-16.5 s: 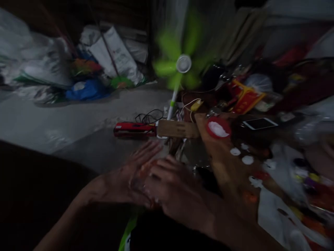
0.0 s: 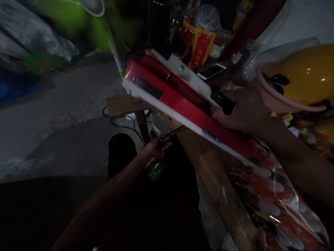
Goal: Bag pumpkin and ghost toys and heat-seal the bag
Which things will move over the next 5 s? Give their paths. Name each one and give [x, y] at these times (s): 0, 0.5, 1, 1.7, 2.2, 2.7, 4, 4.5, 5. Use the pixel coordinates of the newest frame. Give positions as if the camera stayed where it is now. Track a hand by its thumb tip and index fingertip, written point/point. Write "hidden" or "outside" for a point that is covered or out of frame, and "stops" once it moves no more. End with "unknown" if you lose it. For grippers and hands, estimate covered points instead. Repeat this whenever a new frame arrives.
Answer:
red heat sealer: [193, 112] [176, 166] [165, 160] [209, 141] [222, 136] [213, 127] [216, 128] stops
black power cord with plug: [164, 137] [150, 117] [153, 96] [169, 81] [154, 113] [160, 104] [142, 109] [134, 106] [152, 106]
left hand: [164, 134]/[170, 140] [146, 112]/[150, 115] [155, 96]/[162, 95] [190, 95]/[191, 93] [182, 88]/[178, 93] [181, 97]/[183, 97] [156, 106]/[162, 100] [132, 110]/[132, 102] [138, 114]/[143, 110]
right hand: [215, 106]/[218, 110] [184, 165]/[189, 158] [163, 162]/[167, 158] [204, 132]/[207, 130] [214, 120]/[219, 121] [207, 133]/[212, 131] [148, 105]/[149, 106] unknown

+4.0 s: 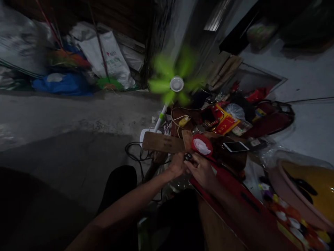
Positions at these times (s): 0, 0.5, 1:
black power cord with plug: [175, 159] [169, 153] [176, 153]
left hand: [188, 162]/[193, 158] [166, 156]/[168, 148] [165, 158]/[170, 156]

